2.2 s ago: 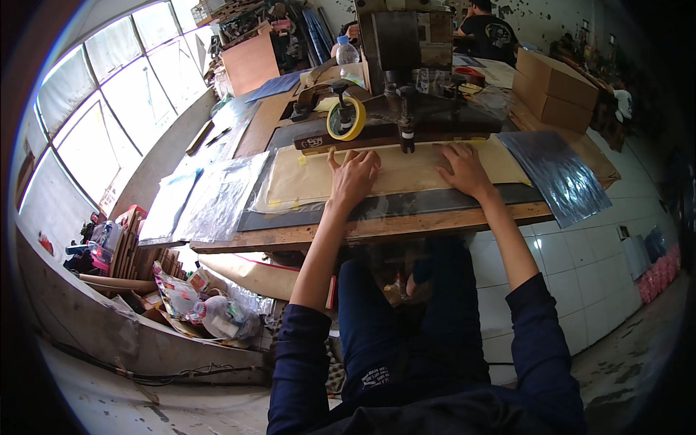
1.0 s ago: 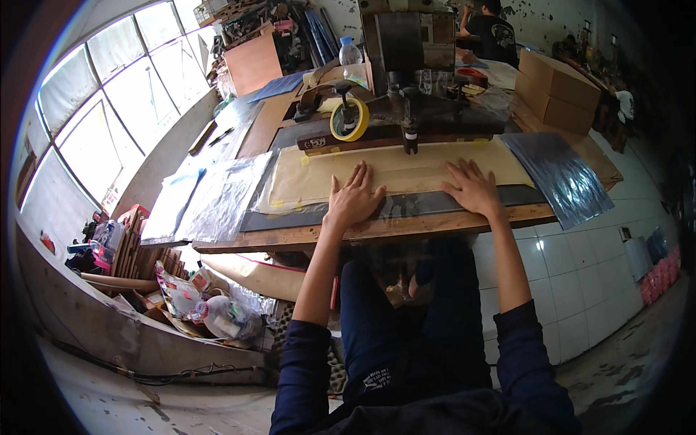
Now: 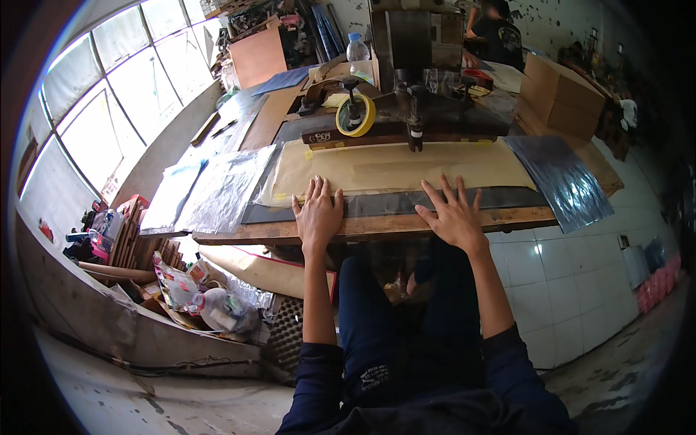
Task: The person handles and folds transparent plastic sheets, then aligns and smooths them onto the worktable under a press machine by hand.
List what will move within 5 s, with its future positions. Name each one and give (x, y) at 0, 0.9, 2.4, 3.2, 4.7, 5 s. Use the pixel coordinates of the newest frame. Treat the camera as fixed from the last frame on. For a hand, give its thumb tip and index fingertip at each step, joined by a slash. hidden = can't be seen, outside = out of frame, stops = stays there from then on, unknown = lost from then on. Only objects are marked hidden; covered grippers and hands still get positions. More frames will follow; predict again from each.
left hand: (339, 192)/(321, 179) (342, 189)/(324, 180) (355, 201)/(333, 182) (355, 199)/(334, 179) (351, 198)/(334, 181) (349, 198)/(333, 181)
right hand: (418, 209)/(427, 182) (404, 183)/(412, 160) (400, 204)/(411, 176) (405, 228)/(414, 196) (412, 222)/(424, 202) (414, 222)/(424, 202)

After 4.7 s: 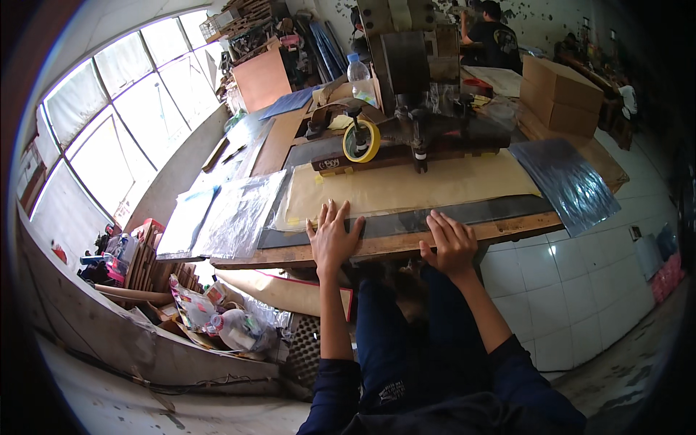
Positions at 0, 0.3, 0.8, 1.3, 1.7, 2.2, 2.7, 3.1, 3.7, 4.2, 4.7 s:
transparent plastic sheet: (405, 228) (405, 228) (407, 228) (410, 229) (411, 229) (412, 228) (411, 226) (417, 218) stops
right hand: (422, 239)/(433, 218) (423, 239)/(433, 219) (422, 239)/(432, 218) (422, 239)/(433, 218) (424, 237)/(433, 217) (423, 241)/(434, 219) (430, 235)/(437, 217) (449, 188)/(455, 169) (439, 183)/(448, 162) (444, 177)/(449, 160) (410, 188)/(415, 163)

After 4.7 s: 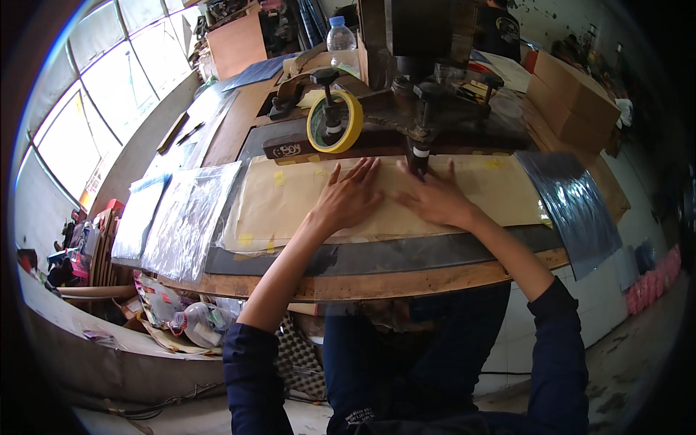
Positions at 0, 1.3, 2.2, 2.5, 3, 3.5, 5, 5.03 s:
left hand: (380, 193)/(373, 158) (376, 195)/(361, 164) (304, 261)/(297, 238) (294, 297)/(302, 269) (291, 305)/(297, 277) (289, 305)/(295, 278) stops
right hand: (397, 195)/(404, 161) (434, 187)/(441, 159) (480, 279)/(480, 247) (504, 279)/(494, 255) (495, 293)/(493, 259) (490, 295)/(498, 259) (492, 295)/(494, 265) (492, 295)/(494, 265)

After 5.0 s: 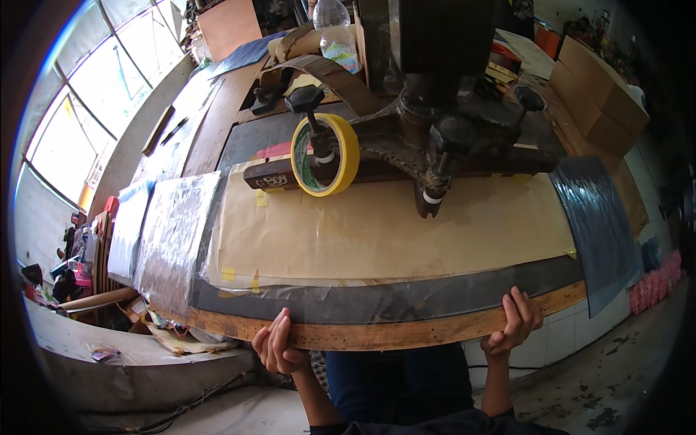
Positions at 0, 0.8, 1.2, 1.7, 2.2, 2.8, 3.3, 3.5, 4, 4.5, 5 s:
transparent plastic sheet: (398, 268) (397, 268) (396, 265) (397, 264) (395, 264) (395, 266) (402, 273) (401, 274) (404, 285) (413, 308) (419, 344)
left hand: (281, 351)/(283, 317) (281, 350)/(282, 316) (281, 348)/(283, 313) (282, 348)/(288, 314) (279, 352)/(287, 318) (279, 340)/(284, 323) (316, 346)/(309, 322) (317, 342)/(311, 326) (314, 340)/(307, 337) (329, 359)/(332, 351) (331, 399)/(336, 392)
right hand: (499, 336)/(506, 297) (499, 335)/(505, 298) (500, 332)/(506, 295) (500, 335)/(507, 294) (497, 339)/(504, 300) (499, 337)/(505, 297) (476, 351)/(508, 308) (469, 344)/(498, 311) (503, 334)/(500, 311) (531, 321)/(528, 295) (549, 369)/(545, 335)

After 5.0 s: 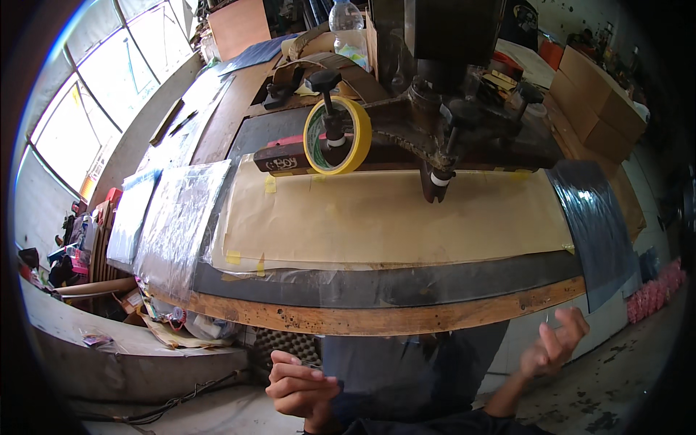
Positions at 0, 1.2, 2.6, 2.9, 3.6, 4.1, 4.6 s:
transparent plastic sheet: (422, 332) (411, 304) (409, 303) (410, 302) (421, 300) stops
left hand: (332, 386)/(337, 380) (367, 294)/(352, 252) (371, 299)/(354, 255) (376, 298)/(358, 245) (364, 301)/(337, 245) (365, 298)/(343, 246) (355, 293)/(335, 245)
right hand: (552, 358)/(546, 326) (418, 297)/(442, 255) (424, 290)/(437, 247) (427, 290)/(444, 243) (473, 273)/(504, 239) (459, 268)/(494, 233) (464, 262)/(483, 221)

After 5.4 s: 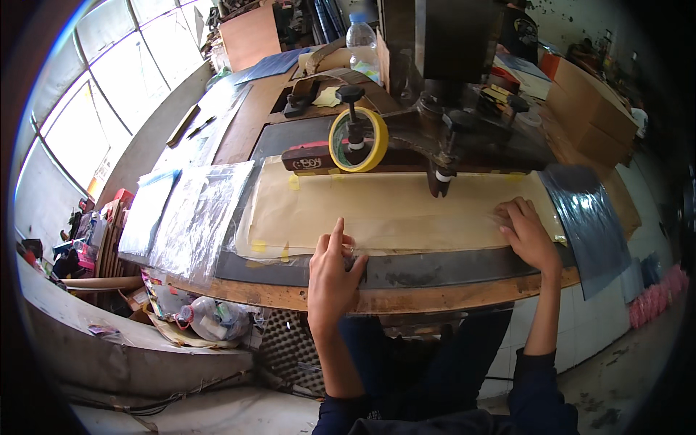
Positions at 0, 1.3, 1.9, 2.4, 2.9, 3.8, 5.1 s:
transparent plastic sheet: (430, 272) (369, 211) (162, 205) (149, 214) stops
left hand: (362, 260)/(342, 219) (244, 204)/(245, 188) (149, 150)/(151, 146) (159, 148)/(149, 144) (255, 240)/(223, 216) (252, 198)/(227, 189) (271, 223)/(257, 201)
right hand: (503, 228)/(500, 211) (495, 187)/(493, 181) (448, 240)/(444, 236) (439, 272)/(434, 267) (440, 276)/(437, 270) (436, 289)/(437, 284) (439, 291)/(440, 284)

